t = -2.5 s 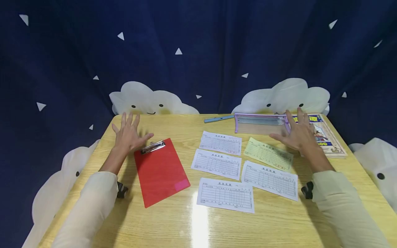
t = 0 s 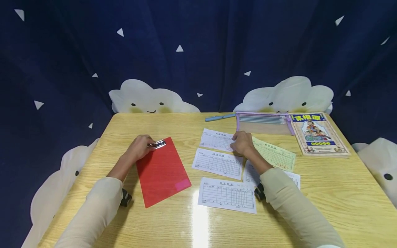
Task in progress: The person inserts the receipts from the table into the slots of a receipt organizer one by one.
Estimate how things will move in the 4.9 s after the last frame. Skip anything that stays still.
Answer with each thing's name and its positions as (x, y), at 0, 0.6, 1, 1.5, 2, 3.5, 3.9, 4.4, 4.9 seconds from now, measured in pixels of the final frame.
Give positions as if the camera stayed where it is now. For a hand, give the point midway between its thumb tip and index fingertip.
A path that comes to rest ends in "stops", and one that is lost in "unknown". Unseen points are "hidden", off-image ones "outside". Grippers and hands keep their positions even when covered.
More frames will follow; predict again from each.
white receipt with red writing: (221, 141) (215, 131) (199, 139) (179, 158) (163, 163) (162, 157) (162, 157) (161, 153) (161, 153)
right hand: (233, 142) (227, 128) (212, 134) (192, 149) (177, 154) (175, 148) (175, 149) (174, 146) (174, 144)

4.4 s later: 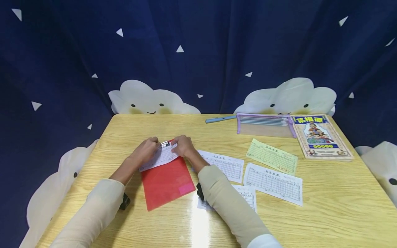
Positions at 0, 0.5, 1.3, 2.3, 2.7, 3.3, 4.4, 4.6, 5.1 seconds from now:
yellow receipt: (272, 156) (272, 156) (272, 156) (272, 156) (272, 156) (272, 155) (270, 149) (270, 146) (236, 138)
right hand: (174, 148) (174, 146) (181, 144) (266, 149) (288, 156) (287, 160) (287, 149) (285, 143) (252, 134)

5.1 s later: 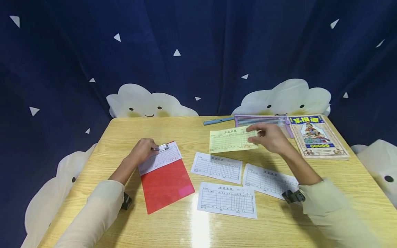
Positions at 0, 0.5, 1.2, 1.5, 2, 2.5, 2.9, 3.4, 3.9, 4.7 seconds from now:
yellow receipt: (234, 139) (193, 153) (165, 166) (161, 166) (161, 164) (161, 163) (161, 163) (161, 162) (160, 160) (161, 158)
right hand: (249, 135) (205, 147) (179, 157) (175, 156) (174, 154) (174, 154) (174, 154) (174, 153) (174, 151) (174, 148)

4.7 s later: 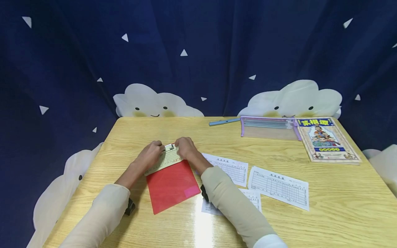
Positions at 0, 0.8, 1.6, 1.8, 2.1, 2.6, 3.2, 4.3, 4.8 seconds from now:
white receipt: (225, 169) (225, 169) (222, 169) (223, 168) (223, 166) (223, 162) (227, 151) (188, 162) (169, 169)
right hand: (179, 148) (214, 149) (240, 172) (240, 171) (240, 168) (240, 163) (241, 150) (202, 154) (185, 159)

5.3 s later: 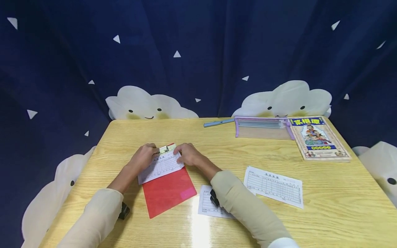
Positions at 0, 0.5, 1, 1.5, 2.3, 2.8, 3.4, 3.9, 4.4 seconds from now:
right hand: (177, 157) (177, 155) (177, 156) (177, 154) (175, 153) (176, 151) (197, 148) (231, 173) (249, 204)

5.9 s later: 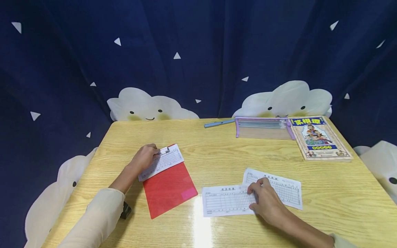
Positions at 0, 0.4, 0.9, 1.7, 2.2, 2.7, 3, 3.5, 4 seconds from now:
red clipboard: (167, 180) (168, 180) (168, 180) (181, 179) (187, 179) stops
white receipt: (231, 200) (232, 198) (233, 186) (202, 163) (185, 164) (181, 163) (181, 163) (181, 161) (181, 159)
left hand: (161, 154) (161, 154) (162, 154) (175, 153) (180, 153) (181, 153) (180, 151) stops
right hand: (251, 201) (251, 194) (251, 180) (220, 155) (200, 156) (196, 155) stops

